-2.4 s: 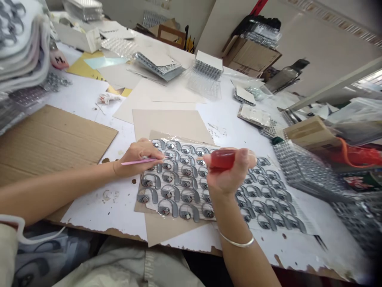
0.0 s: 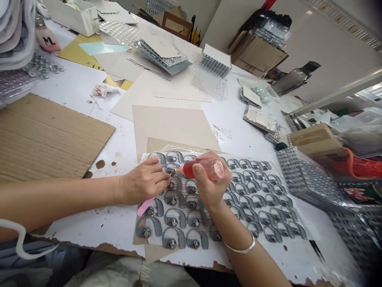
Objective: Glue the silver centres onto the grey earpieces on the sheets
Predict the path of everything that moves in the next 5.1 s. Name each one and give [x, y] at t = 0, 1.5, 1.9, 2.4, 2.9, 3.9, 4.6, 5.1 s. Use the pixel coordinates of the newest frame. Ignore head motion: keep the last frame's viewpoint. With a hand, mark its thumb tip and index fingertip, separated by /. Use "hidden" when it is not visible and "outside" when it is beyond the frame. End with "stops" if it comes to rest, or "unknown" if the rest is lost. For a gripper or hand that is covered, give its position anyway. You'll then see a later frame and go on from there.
red glue squeeze bottle: [202, 169] [197, 171] [198, 172] [199, 172] [200, 172] [285, 170] [205, 188] [203, 187]
right hand: [194, 163]/[197, 161] [185, 166]/[191, 167] [187, 166]/[192, 167] [186, 166]/[193, 168] [187, 166]/[193, 169] [327, 164]/[280, 153] [194, 185]/[202, 176] [192, 185]/[200, 175]

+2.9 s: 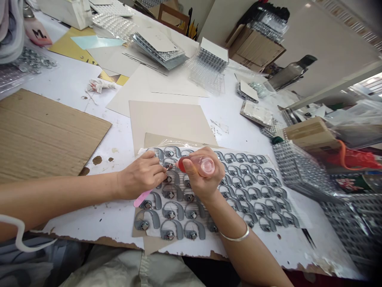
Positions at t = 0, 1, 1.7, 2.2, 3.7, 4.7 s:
red glue squeeze bottle: [196, 165] [279, 160] [201, 181] [199, 180] [193, 190] [192, 188]
pink tweezers: [149, 190] [149, 189] [147, 188] [147, 188] [148, 176] [148, 165]
left hand: [165, 173]/[161, 179] [163, 172]/[161, 179] [165, 173]/[164, 178] [164, 172]/[164, 177] [164, 172]/[163, 175] [164, 169]/[163, 170]
right hand: [184, 159]/[190, 162] [318, 152]/[274, 144] [191, 178]/[199, 169] [189, 178]/[197, 168] [181, 188]/[189, 177] [181, 185]/[187, 176]

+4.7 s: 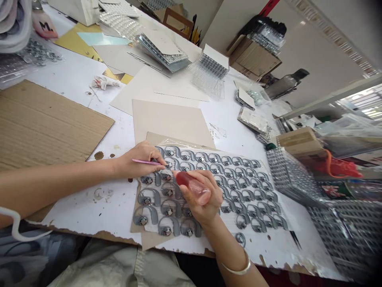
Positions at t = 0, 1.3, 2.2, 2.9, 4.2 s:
red glue squeeze bottle: [192, 186] [290, 180] [200, 145] [195, 147] [197, 148]
pink tweezers: [149, 163] [147, 165] [155, 176] stops
left hand: [165, 167]/[164, 169] [169, 165]/[168, 163] [172, 159]/[165, 162] stops
right hand: [181, 184]/[188, 174] [311, 173]/[281, 166] [191, 138]/[192, 142] [185, 143]/[189, 147] [187, 143]/[189, 147]

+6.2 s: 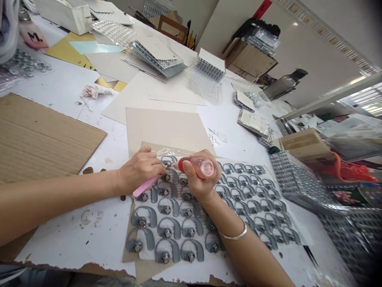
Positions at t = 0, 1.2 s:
pink tweezers: [149, 183] [146, 158]
left hand: [165, 170]/[162, 173] [163, 164]/[162, 165]
right hand: [184, 161]/[192, 159] [183, 165]/[187, 165]

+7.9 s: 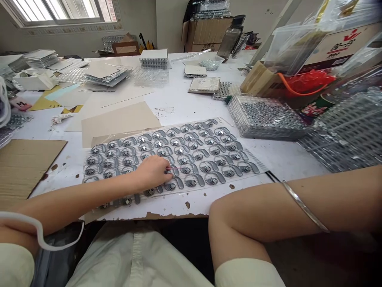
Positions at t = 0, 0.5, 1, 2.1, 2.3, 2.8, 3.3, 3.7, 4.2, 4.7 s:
pink tweezers: hidden [96, 97] [102, 124] [112, 159] stops
sheet of grey earpieces: [170, 162] [169, 171] stops
left hand: [172, 174]/[168, 175] [107, 103]/[113, 107] [107, 123]/[116, 122] [115, 149]/[119, 147] stops

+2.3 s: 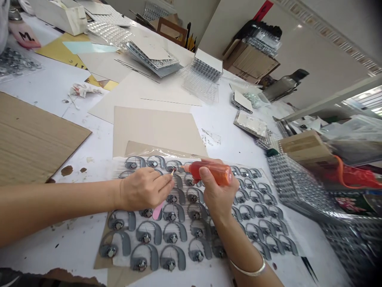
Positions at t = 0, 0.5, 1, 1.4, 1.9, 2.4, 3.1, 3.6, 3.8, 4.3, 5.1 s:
red glue squeeze bottle: [209, 173] [203, 173] [201, 174] [200, 174] [199, 174] [200, 173] [201, 175] [203, 175] [202, 175] [201, 177] [201, 181]
pink tweezers: [162, 198] [162, 199] [161, 198] [160, 197] [160, 197] [160, 197] [159, 198] [158, 197] [158, 197] [158, 192] [156, 176]
left hand: [170, 184]/[173, 182] [170, 185]/[171, 184] [169, 184]/[171, 184] [167, 184]/[170, 185] [167, 183]/[170, 184] [167, 183]/[170, 184] [167, 184]/[170, 184] [168, 183]/[170, 183] [168, 183]/[170, 184] [166, 181]/[167, 182] [167, 174]/[167, 177]

